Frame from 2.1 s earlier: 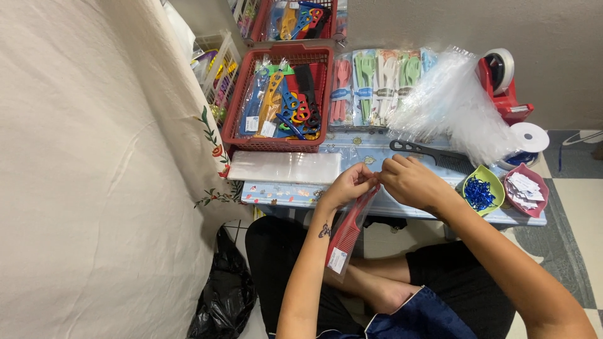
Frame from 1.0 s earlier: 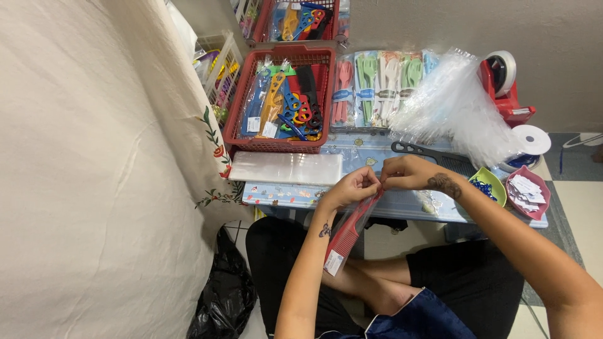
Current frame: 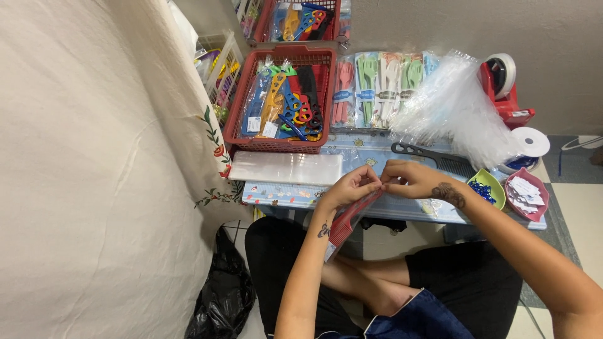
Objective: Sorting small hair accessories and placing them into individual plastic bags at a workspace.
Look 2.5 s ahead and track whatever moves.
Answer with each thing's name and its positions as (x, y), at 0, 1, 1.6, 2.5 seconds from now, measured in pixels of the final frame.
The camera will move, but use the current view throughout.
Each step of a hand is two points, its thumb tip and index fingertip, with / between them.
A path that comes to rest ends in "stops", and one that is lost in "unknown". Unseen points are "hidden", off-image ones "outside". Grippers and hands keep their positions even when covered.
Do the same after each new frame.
right hand: (384, 190)/(390, 187) (388, 184)/(389, 174) (383, 186)/(389, 178) (389, 178)/(388, 176)

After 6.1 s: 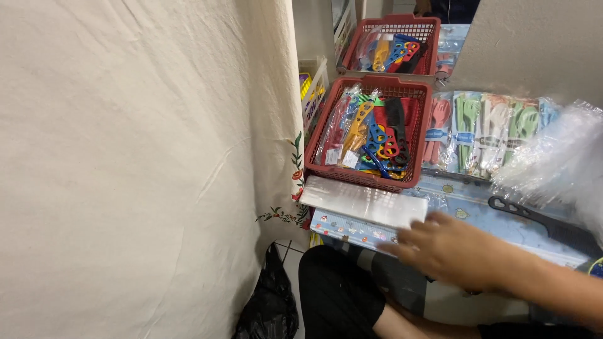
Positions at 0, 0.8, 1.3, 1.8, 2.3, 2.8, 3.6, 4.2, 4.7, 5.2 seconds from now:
clear plastic bag: hidden hidden hidden (539, 187) outside outside outside stops

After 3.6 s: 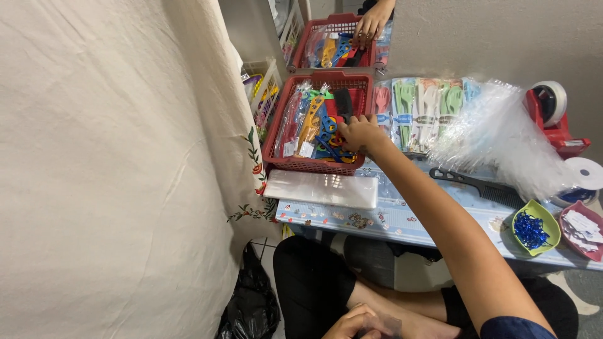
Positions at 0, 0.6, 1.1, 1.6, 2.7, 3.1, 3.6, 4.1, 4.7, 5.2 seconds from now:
clear plastic bag: (384, 320) (389, 322) (390, 322) (389, 321) (382, 322) (381, 323) (379, 321) (377, 327) outside outside
black comb with ring handle: (344, 106) (344, 106) (344, 106) (344, 106) (344, 106) (346, 104) (324, 128) (337, 126) (456, 241) outside
left hand: (380, 335)/(386, 336) (383, 337)/(387, 338) (381, 334)/(383, 334) (380, 335)/(386, 333) (373, 333)/(377, 332) (371, 336)/(379, 336) (371, 333)/(379, 333) (369, 335)/(377, 333) outside outside
right hand: (344, 148)/(343, 128) (347, 145)/(331, 135) (353, 152)/(329, 145) (347, 151)/(330, 141) (360, 148)/(333, 126) (358, 103)/(347, 98) (349, 133)/(340, 134) (375, 136)/(347, 132) (533, 276)/(504, 253) outside/(483, 338)

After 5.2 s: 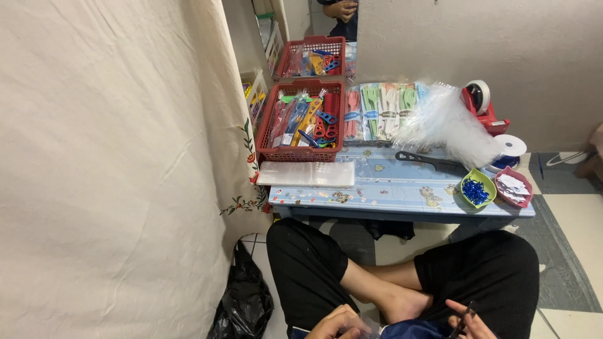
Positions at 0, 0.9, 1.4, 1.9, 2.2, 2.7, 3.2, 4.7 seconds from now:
clear plastic bag: (369, 323) outside outside (364, 283) (396, 191) (392, 184) (385, 188) (389, 181)
black comb with ring handle: (460, 325) outside outside (471, 294) (514, 215) (480, 110) (491, 119) (476, 125)
left hand: (359, 330)/(366, 330) outside outside (365, 263)/(375, 265) (406, 169)/(408, 175) (408, 171)/(403, 179) (402, 179)/(394, 181) (398, 160)/(398, 171)
right hand: (468, 314)/(449, 302) outside/(487, 337) (507, 335)/(482, 320) (503, 264)/(469, 257) (567, 203)/(531, 191) (529, 84)/(507, 96) (489, 110)/(488, 104) (512, 108)/(504, 108)

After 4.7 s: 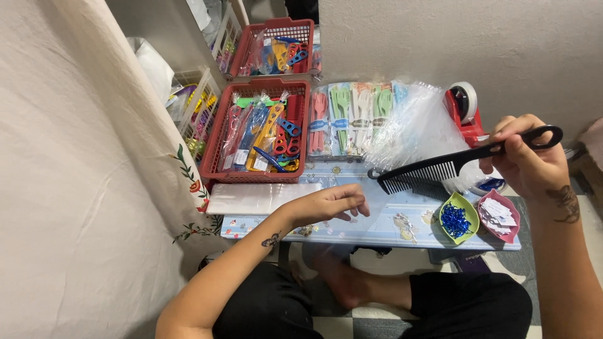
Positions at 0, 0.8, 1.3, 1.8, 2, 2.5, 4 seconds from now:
clear plastic bag: (351, 226) (354, 223) (357, 221) (357, 222) (357, 222) (358, 225) (371, 225)
black comb with ring handle: (462, 159) (441, 143) (447, 143) (446, 145) (450, 145) (409, 159) (370, 227)
left hand: (361, 200)/(363, 211) (367, 205)/(381, 208) (372, 203)/(377, 209) (374, 203)/(376, 208) (374, 200)/(378, 207) (379, 204)/(374, 208) (372, 193)/(369, 189)
right hand: (511, 140)/(500, 138) (469, 118)/(458, 123) (488, 114)/(474, 118) (479, 115)/(470, 119) (482, 117)/(474, 121) (423, 136)/(415, 124) (387, 193)/(388, 185)

